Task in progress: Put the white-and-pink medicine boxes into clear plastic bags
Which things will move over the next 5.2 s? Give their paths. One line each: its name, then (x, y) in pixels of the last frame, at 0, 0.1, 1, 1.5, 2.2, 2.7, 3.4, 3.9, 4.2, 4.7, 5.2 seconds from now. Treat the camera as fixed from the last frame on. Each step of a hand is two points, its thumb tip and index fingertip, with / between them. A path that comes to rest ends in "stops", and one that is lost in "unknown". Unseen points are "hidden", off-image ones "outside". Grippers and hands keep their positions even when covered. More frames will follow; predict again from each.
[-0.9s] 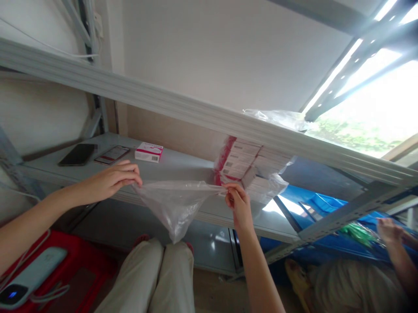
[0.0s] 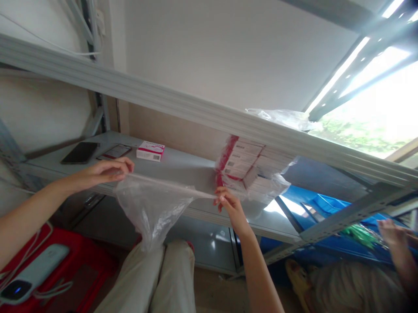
empty clear plastic bag: (154, 207) (154, 206) (122, 229) (132, 217) (148, 204) (168, 229) (190, 250) (194, 249) (186, 246) (170, 209) (175, 177)
left hand: (125, 176)/(122, 182) (124, 175)/(122, 182) (113, 182)/(107, 190) (114, 174)/(109, 180) (130, 179)/(123, 181) (156, 206)/(154, 204) (189, 242)/(188, 241) (175, 271)/(173, 271) (157, 255)/(154, 257) (145, 185)/(143, 184) (154, 167)/(155, 164)
right hand: (217, 196)/(214, 203) (216, 196)/(214, 198) (170, 209)/(172, 213) (183, 232)/(189, 230) (202, 199)/(206, 202) (198, 196)/(200, 200) (196, 202)/(199, 205) (206, 199)/(208, 203) (221, 198)/(223, 201) (220, 183)/(221, 183) (192, 179)/(200, 166)

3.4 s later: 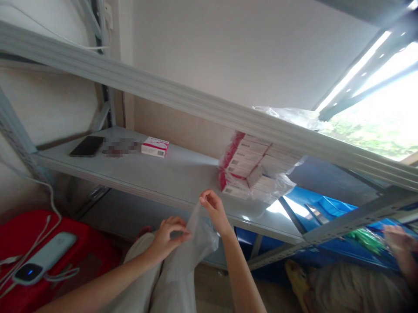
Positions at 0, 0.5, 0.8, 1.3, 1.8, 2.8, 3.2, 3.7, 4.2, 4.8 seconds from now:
empty clear plastic bag: (193, 243) (196, 243) (189, 240) (175, 203) (179, 173) (179, 174) (184, 172) (168, 173) (175, 176) (176, 184)
left hand: (192, 236)/(190, 236) (178, 263)/(176, 263) (161, 247)/(157, 249) (151, 179)/(148, 178) (159, 162)/(160, 159) (180, 181)/(178, 176) (177, 175)/(178, 177) (129, 169)/(137, 172) (129, 174)/(138, 178) (133, 184)/(146, 184)
right hand: (200, 197)/(203, 201) (210, 195)/(212, 199) (225, 194)/(228, 198) (224, 180)/(225, 180) (196, 175)/(204, 163) (193, 182)/(191, 178) (193, 181)/(191, 180) (195, 182)/(194, 182) (207, 194)/(206, 194) (199, 207)/(194, 203)

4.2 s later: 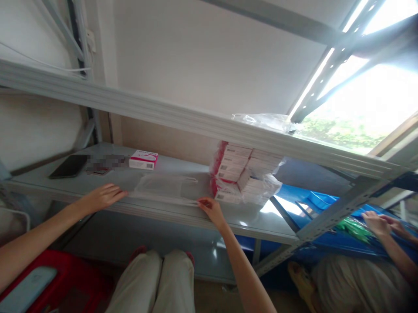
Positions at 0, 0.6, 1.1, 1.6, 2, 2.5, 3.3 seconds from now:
empty clear plastic bag: (165, 189) (166, 197) (169, 200) (171, 205) (169, 207) (164, 206) (164, 206)
left hand: (115, 192)/(126, 195) (120, 202)/(135, 200) (128, 209)/(139, 210) (140, 217)/(147, 216) (137, 221)/(144, 220) (119, 221)/(130, 220) (151, 191)/(157, 184)
right hand: (198, 204)/(198, 203) (191, 218)/(185, 215) (185, 200)/(184, 189) (152, 185)/(154, 181) (153, 179)/(155, 179) (149, 170)/(151, 173) (166, 189)/(167, 178)

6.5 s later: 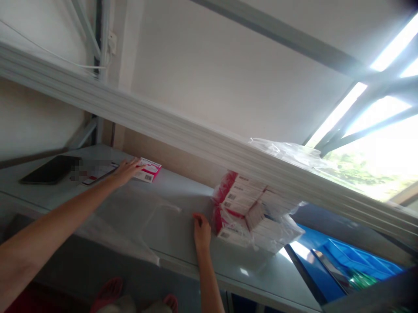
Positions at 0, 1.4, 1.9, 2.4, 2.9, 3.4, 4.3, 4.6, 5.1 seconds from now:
empty clear plastic bag: (124, 219) (126, 211) (122, 216) (130, 215) (125, 214) (123, 212) (124, 211) (127, 215) (124, 212)
left hand: (136, 172)/(146, 166) (124, 195)/(127, 187) (121, 200)/(121, 190) (123, 200)/(118, 188) (121, 200)/(116, 188) (106, 197)/(103, 185) (103, 196)/(101, 184) (123, 193)/(127, 180) (127, 196)/(127, 184)
right hand: (198, 221)/(193, 216) (135, 188)/(141, 177) (128, 195)/(138, 190) (164, 200)/(177, 197) (118, 221)/(134, 207) (142, 223)/(151, 209) (143, 222)/(151, 211) (143, 223)/(150, 213) (144, 203)/(149, 192)

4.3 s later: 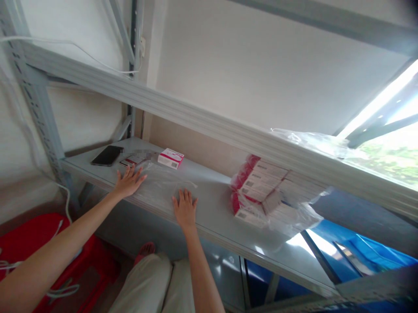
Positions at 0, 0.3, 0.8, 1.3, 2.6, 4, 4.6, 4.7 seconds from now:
left hand: (143, 177)/(140, 167) (158, 175)/(159, 165) (159, 178)/(158, 169) (160, 177)/(157, 167) (158, 177)/(157, 166) (164, 169)/(171, 160) (244, 206)/(248, 203) (246, 205)/(247, 200)
right hand: (175, 197)/(179, 191) (174, 197)/(178, 191) (174, 182)/(177, 175) (172, 180)/(175, 175) (201, 185)/(198, 185) (245, 202)/(244, 194) (255, 206)/(250, 204) (254, 206)/(251, 203)

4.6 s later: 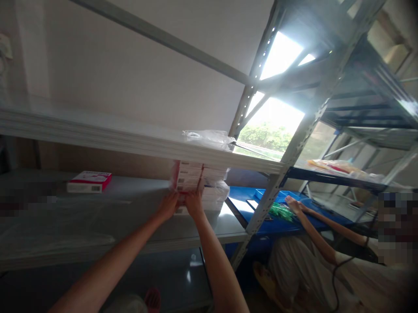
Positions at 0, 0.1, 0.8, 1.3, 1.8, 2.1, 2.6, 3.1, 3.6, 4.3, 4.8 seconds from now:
white-and-pink medicine box: (182, 205) (180, 204) (160, 210) (149, 212) stops
crumpled clear plastic bag: (182, 204) (180, 203) (160, 207) (145, 208) (142, 205) (143, 206) (154, 208) (152, 209) (151, 214) (149, 218) (149, 218)
left hand: (177, 203)/(181, 198) (180, 200)/(181, 196) (159, 201)/(160, 199) (127, 205)/(130, 203) (116, 202)/(115, 202) (117, 206)/(124, 199) (129, 226)/(136, 232) (141, 224)/(145, 229) (138, 213)/(146, 205) (138, 214)/(143, 195) (137, 226)/(146, 201)
right hand: (187, 198)/(184, 198) (186, 198)/(185, 198) (164, 197)/(160, 198) (159, 198)/(160, 200) (180, 199)/(178, 197) (185, 206)/(183, 201) (165, 212)/(166, 216) (147, 228)/(140, 227) (152, 231)/(147, 205) (156, 204)/(157, 193) (161, 200)/(160, 195)

